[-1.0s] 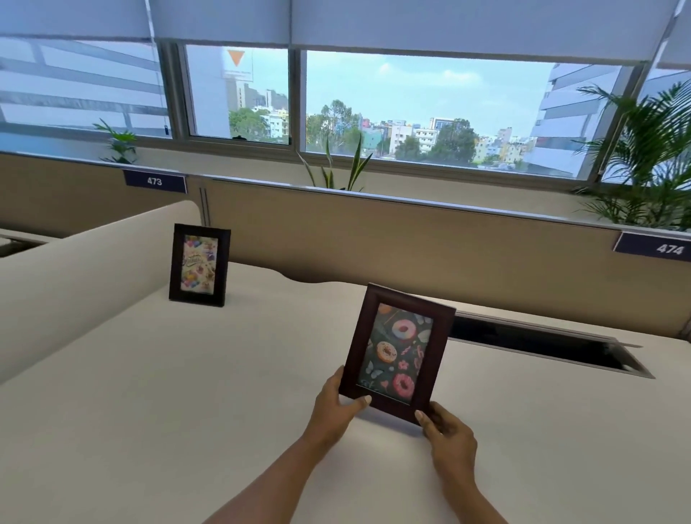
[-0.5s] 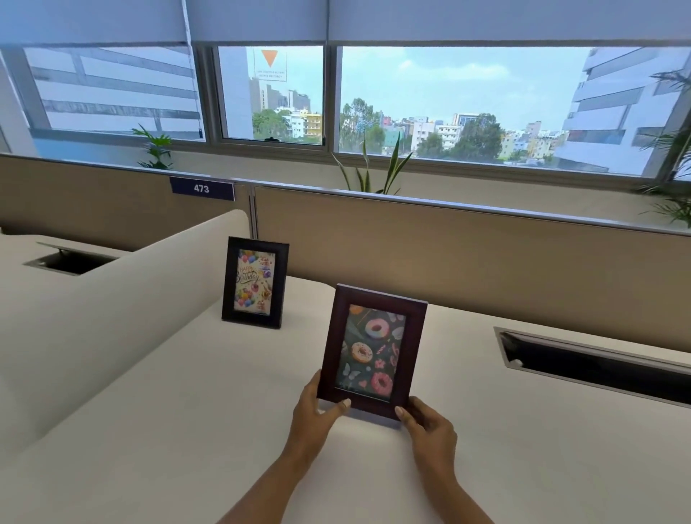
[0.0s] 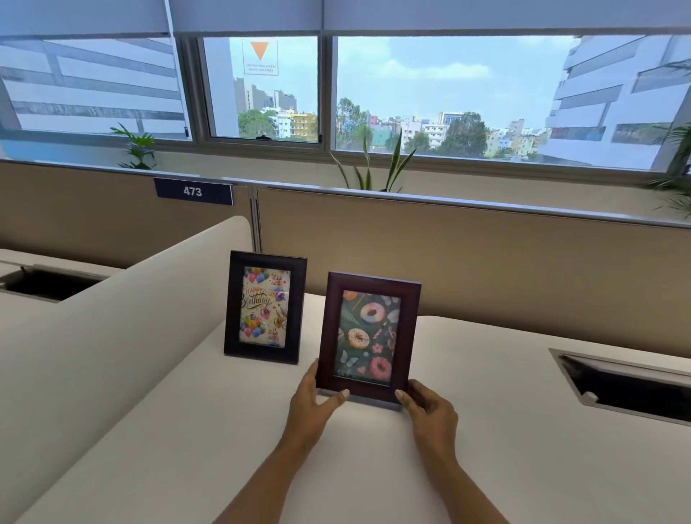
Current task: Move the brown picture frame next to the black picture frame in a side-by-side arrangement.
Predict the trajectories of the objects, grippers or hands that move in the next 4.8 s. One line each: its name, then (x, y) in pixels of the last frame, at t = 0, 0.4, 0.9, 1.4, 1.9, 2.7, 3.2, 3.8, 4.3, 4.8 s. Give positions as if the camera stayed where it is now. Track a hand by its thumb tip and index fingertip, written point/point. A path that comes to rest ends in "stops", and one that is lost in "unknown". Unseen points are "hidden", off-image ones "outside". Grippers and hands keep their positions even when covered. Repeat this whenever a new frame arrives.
brown picture frame with donut picture: (368, 337) (357, 317) stops
left hand: (349, 390)/(324, 358) (341, 366)/(312, 335) (341, 367)/(309, 337) (342, 368)/(308, 338) (341, 367)/(308, 338) (341, 364)/(312, 327) (346, 362)/(310, 325) stops
right hand: (399, 394)/(409, 382) (384, 367)/(391, 356) (382, 370)/(385, 359) (384, 369)/(391, 360) (384, 369)/(391, 360) (387, 362)/(393, 353) (385, 359)/(391, 351) stops

